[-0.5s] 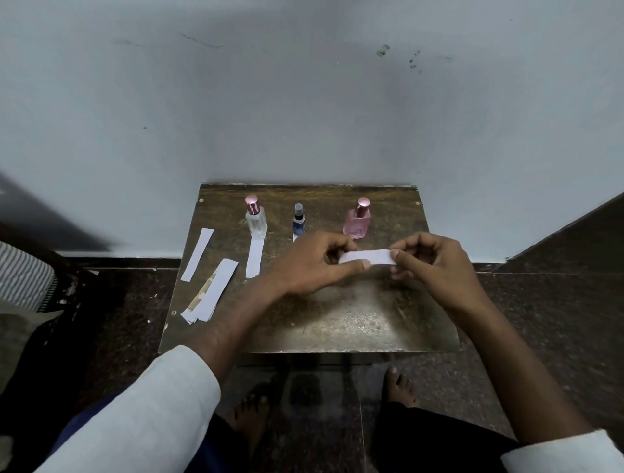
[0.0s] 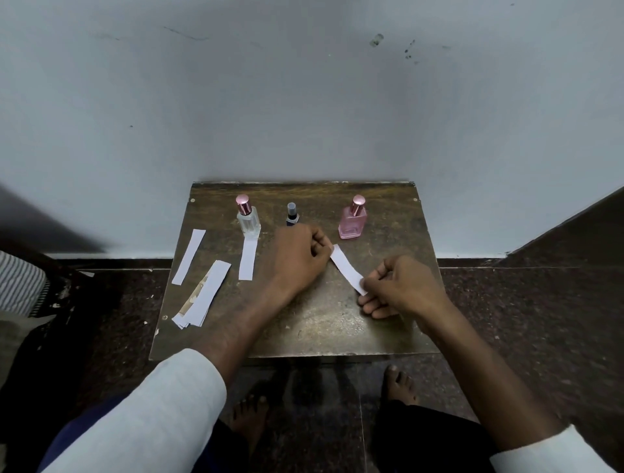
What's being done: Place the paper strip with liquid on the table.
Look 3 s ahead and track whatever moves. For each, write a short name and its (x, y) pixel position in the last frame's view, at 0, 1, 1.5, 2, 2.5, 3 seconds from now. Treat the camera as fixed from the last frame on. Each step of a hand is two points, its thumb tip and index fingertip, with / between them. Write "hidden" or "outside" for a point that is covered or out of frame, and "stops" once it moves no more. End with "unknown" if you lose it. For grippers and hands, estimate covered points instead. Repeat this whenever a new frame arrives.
white paper strip: (347, 270) (341, 260) stops
pink perfume bottle: (353, 218) (360, 206) (354, 216) (347, 216) (342, 218) (341, 219)
left hand: (326, 246)/(329, 249) (336, 227)/(327, 223) (340, 239)/(334, 222) (340, 248)/(332, 233) (341, 248)/(332, 229) (318, 246)/(322, 237)
right hand: (365, 283)/(366, 289) (353, 217)/(362, 206) (351, 228)/(359, 212) (344, 229)/(350, 209) (339, 233)/(344, 217) (348, 236)/(354, 214)

